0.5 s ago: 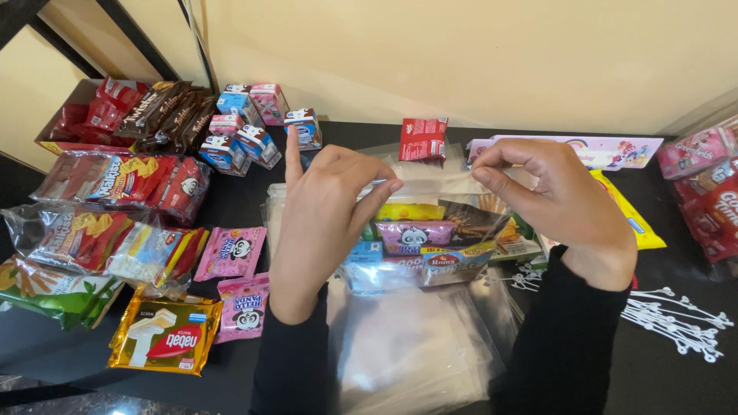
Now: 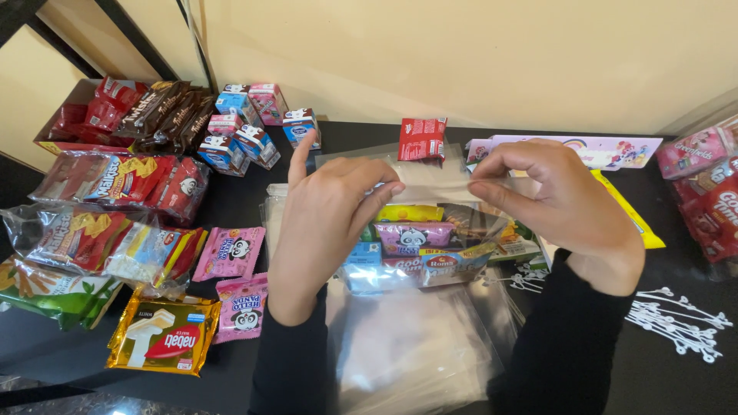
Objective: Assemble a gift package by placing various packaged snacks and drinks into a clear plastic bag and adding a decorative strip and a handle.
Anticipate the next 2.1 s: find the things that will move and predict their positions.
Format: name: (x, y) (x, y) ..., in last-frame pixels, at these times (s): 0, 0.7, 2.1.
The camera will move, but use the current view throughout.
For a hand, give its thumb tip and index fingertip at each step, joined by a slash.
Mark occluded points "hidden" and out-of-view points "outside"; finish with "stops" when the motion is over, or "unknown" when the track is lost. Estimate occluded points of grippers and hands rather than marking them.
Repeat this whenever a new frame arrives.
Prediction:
pink decorative paper strip: (582, 150) (555, 216) (645, 146)
right hand: (471, 187)/(475, 190) (562, 147)/(555, 138) (575, 170)/(578, 139)

